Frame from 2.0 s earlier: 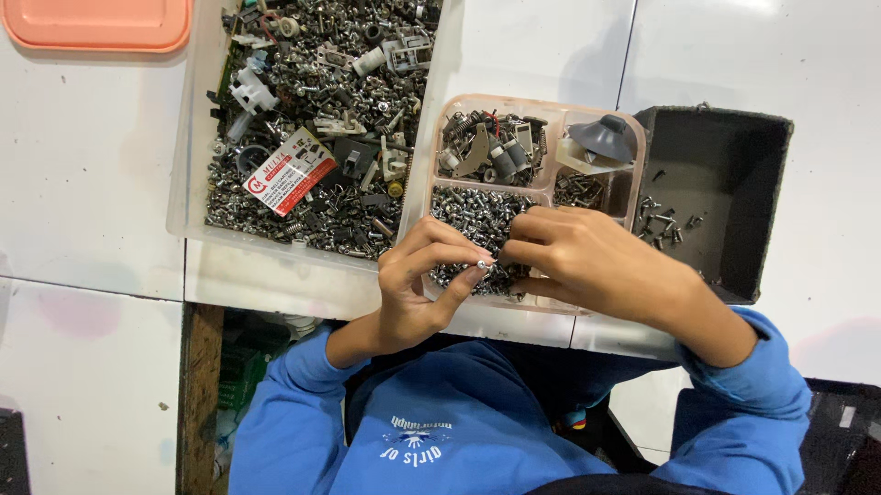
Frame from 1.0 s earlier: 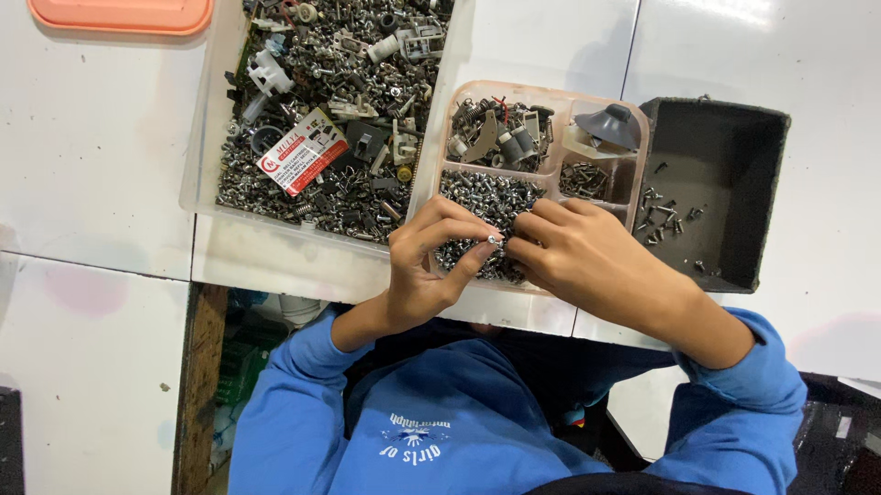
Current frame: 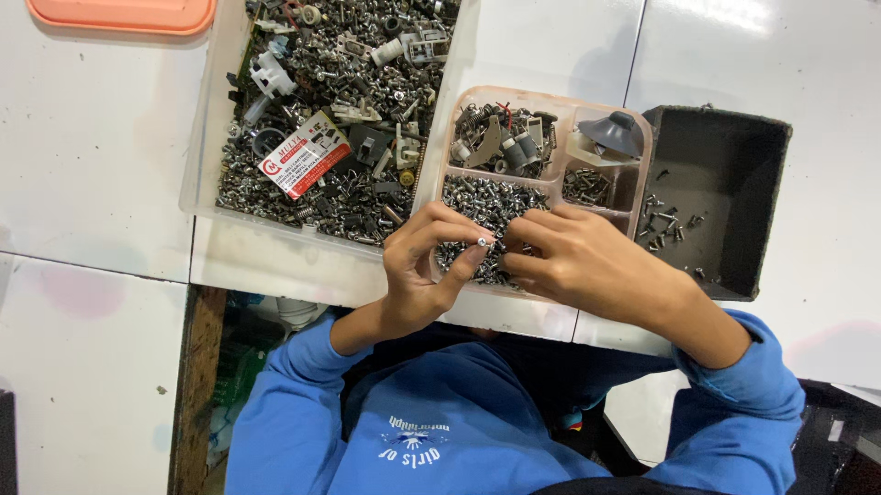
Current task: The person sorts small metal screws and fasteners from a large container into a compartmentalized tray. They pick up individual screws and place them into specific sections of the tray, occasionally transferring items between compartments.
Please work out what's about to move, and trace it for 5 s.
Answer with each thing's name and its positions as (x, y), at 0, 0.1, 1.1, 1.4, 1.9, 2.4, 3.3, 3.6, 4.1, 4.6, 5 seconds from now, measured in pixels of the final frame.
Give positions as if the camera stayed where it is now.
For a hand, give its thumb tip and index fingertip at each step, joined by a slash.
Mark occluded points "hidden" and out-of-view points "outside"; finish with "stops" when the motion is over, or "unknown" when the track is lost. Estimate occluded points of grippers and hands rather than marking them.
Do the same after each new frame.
silver washer-head screw: (483, 242) (484, 242) (476, 243) (475, 242) (469, 244) (469, 243) (465, 242) (466, 242) (465, 242) (446, 249) (448, 247)
left hand: (485, 245)/(488, 242) (485, 245)/(488, 241) (479, 244)/(480, 240) (479, 245)/(480, 242) (467, 244)/(470, 241) (470, 245)/(475, 241) (470, 245)/(472, 241) (470, 246)/(472, 242) (469, 247)/(470, 243) (449, 249)/(451, 245) (449, 247)/(451, 247)
right hand: (510, 269)/(519, 269) (510, 269)/(519, 270) (483, 270)/(487, 273) (516, 249)/(514, 252) (485, 270)/(482, 259) (484, 258)/(498, 271) (511, 230)/(503, 236) (498, 257)/(502, 248) (501, 256)/(503, 247) (496, 238)/(499, 220) (507, 223)/(505, 213)

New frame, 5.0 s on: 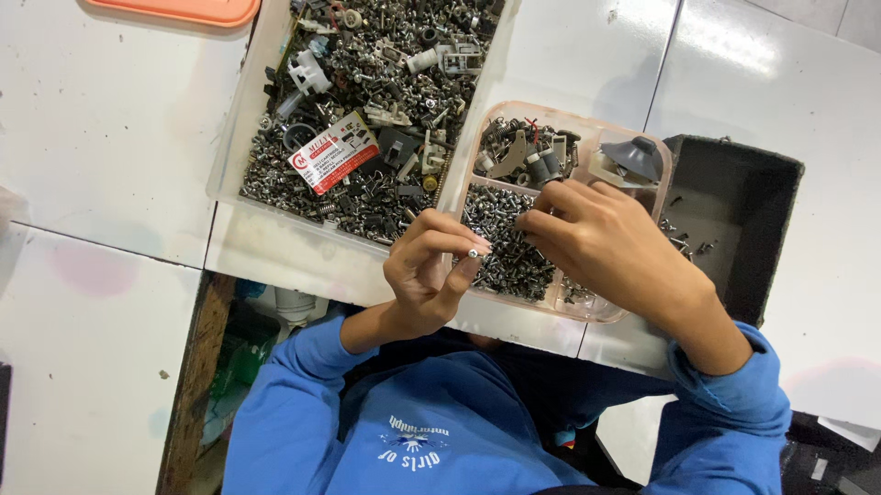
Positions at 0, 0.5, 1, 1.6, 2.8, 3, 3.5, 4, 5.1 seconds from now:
silver washer-head screw: (474, 253) (475, 255) (473, 253) (477, 251) (493, 249) (489, 248) hidden hidden hidden
left hand: (475, 253)/(477, 253) (476, 254)/(478, 251) (475, 254)/(477, 251) (481, 255)/(482, 255) (503, 249)/(502, 246) (509, 249)/(507, 249) (521, 285)/(539, 269) (418, 248)/(428, 227) (413, 169)/(421, 170)
right hand: (528, 235)/(527, 225) (532, 248)/(538, 234) (528, 242)/(532, 225) (531, 235)/(529, 219) (518, 255)/(498, 259) (526, 250)/(501, 255) (595, 280)/(564, 274) (702, 257)/(685, 248) (510, 250)/(514, 246)

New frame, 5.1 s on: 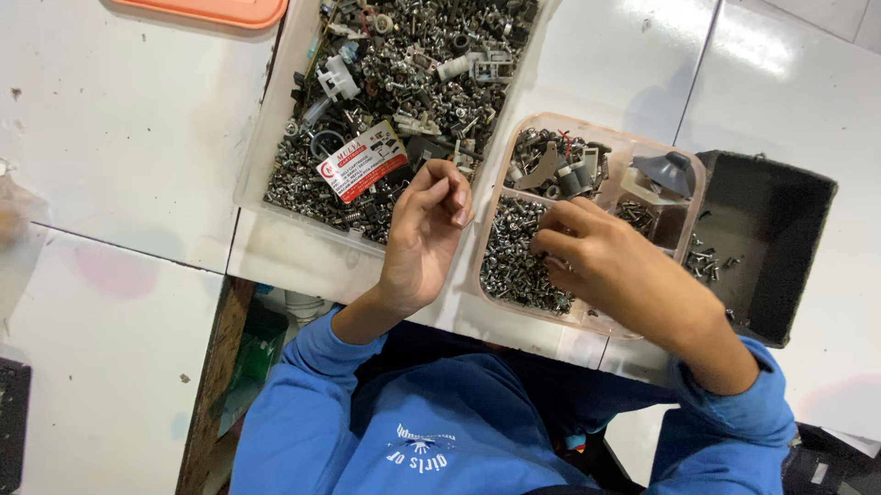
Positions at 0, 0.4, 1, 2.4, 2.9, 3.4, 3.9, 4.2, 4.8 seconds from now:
small silver screw: hidden (546, 244) (531, 244) (517, 244) (492, 219) (501, 230) (521, 258) (494, 250) (449, 237)
left hand: (447, 184)/(454, 185) (507, 230)/(523, 215) (524, 253)/(533, 232) (524, 248)/(535, 240) (480, 214)/(494, 213) (489, 227)/(499, 222) (512, 256)/(522, 244) (468, 187)/(567, 197) (484, 201)/(492, 128)
right hand: (540, 266)/(545, 262) (556, 259)/(547, 238) (538, 249)/(543, 212) (541, 260)/(525, 246) (543, 271)/(548, 265) (530, 265)/(533, 249) (526, 263)/(540, 252) (515, 278)/(515, 262) (529, 261)/(533, 254)

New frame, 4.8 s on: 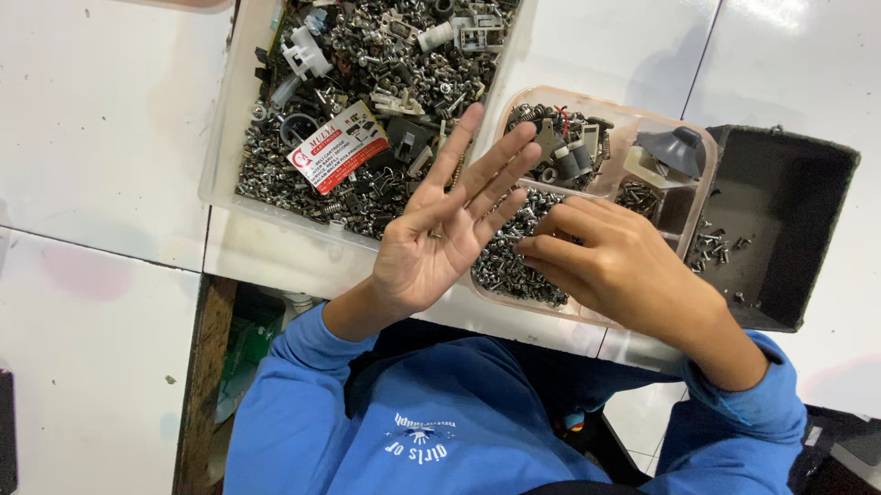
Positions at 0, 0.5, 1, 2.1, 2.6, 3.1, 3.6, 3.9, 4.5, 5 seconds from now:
small silver screw: (435, 234) (458, 239) (462, 243) (460, 242) (459, 241) (459, 243) (459, 241) (460, 242) (438, 233) (439, 235)
left hand: (472, 195)/(481, 109) (451, 161)/(526, 132) (456, 172)/(533, 166) (449, 174)/(521, 160) (453, 177)/(520, 163) (456, 183)/(520, 163) (458, 184)/(520, 164) (460, 187)/(520, 167) (431, 177)/(483, 153) (436, 181)/(481, 160)
right hand: (524, 258)/(528, 248) (536, 251)/(536, 255) (551, 253)/(542, 250) (554, 268)/(571, 262) (539, 273)/(538, 248) (535, 270)/(545, 258) (554, 266)/(549, 257) (570, 243)/(558, 241) (523, 243)/(529, 232) (530, 242)/(523, 233)

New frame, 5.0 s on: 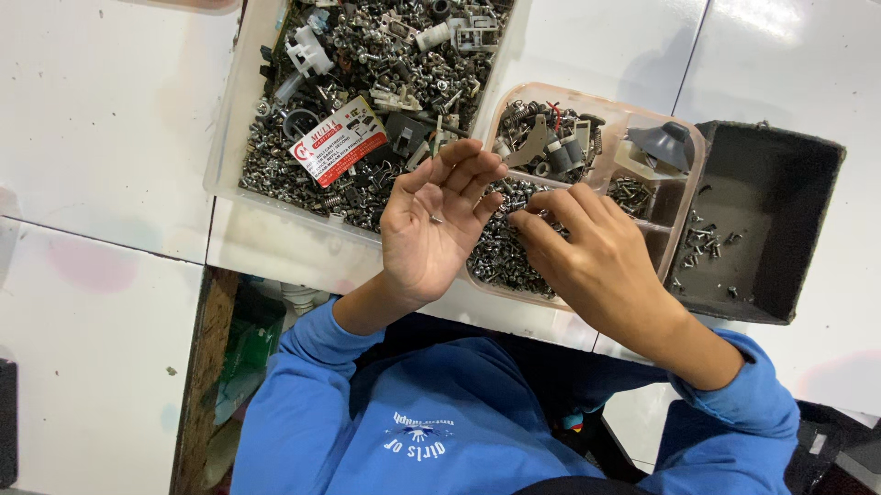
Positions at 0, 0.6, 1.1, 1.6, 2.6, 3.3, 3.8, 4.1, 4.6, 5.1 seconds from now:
small silver screw: (435, 219) (435, 218) (437, 219) (438, 219) (438, 220) (446, 227) (472, 245) (463, 239) (459, 239) (468, 242)
small dark metal screw: hidden hidden (518, 227) (557, 212) (551, 214) (551, 207) (473, 252) (463, 247) (460, 247) (470, 249)
left hand: (432, 167)/(475, 145) (433, 165)/(472, 151) (429, 166)/(470, 154) (432, 166)/(470, 157) (434, 167)/(471, 160) (433, 173)/(496, 148) (485, 175)/(561, 157) (433, 163)/(540, 140) (427, 168)/(520, 131) (452, 171)/(537, 140)
right hand: (523, 227)/(516, 217) (515, 234)/(507, 214) (526, 225)/(525, 226) (562, 214)/(555, 214) (556, 215)/(549, 212) (554, 218)/(551, 204) (559, 212)/(555, 209) (559, 207)/(569, 207) (506, 251)/(508, 228) (491, 258)/(484, 237)

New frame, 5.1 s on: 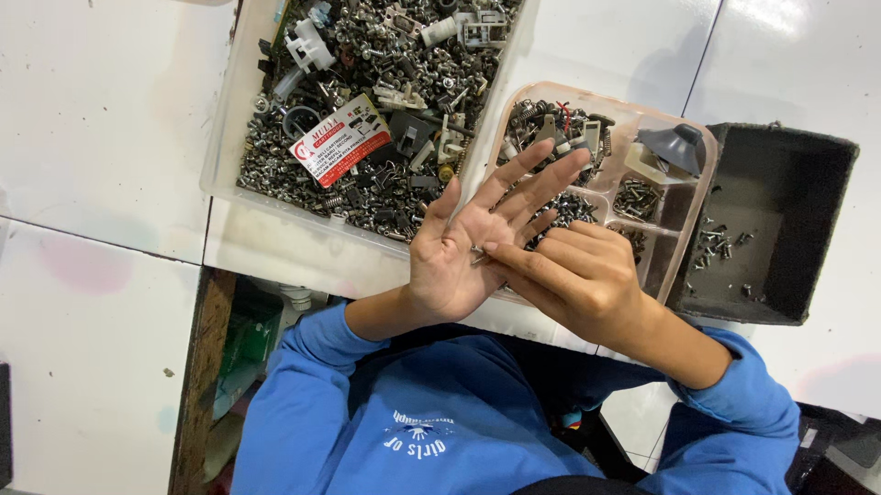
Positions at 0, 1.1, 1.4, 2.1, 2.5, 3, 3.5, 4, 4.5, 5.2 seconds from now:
small silver screw: (476, 252) (436, 223) (438, 223) hidden hidden hidden hidden hidden hidden hidden
left hand: (461, 179)/(548, 146) (424, 156)/(487, 127) (427, 157)/(487, 136) (351, 488)/outside (366, 450)/(450, 468) (402, 456)/(446, 476) (456, 196)/(469, 211) (471, 176)/(481, 189) (472, 177)/(482, 180) (452, 169)/(465, 179)
right hand: (499, 267)/(492, 245) (536, 240)/(538, 234) (560, 260)/(566, 246) (541, 252)/(530, 207) (558, 238)/(548, 202) (543, 235)/(529, 221) (534, 237)/(530, 215) (546, 246)/(538, 236) (536, 245)/(532, 233) (559, 263)/(558, 252)

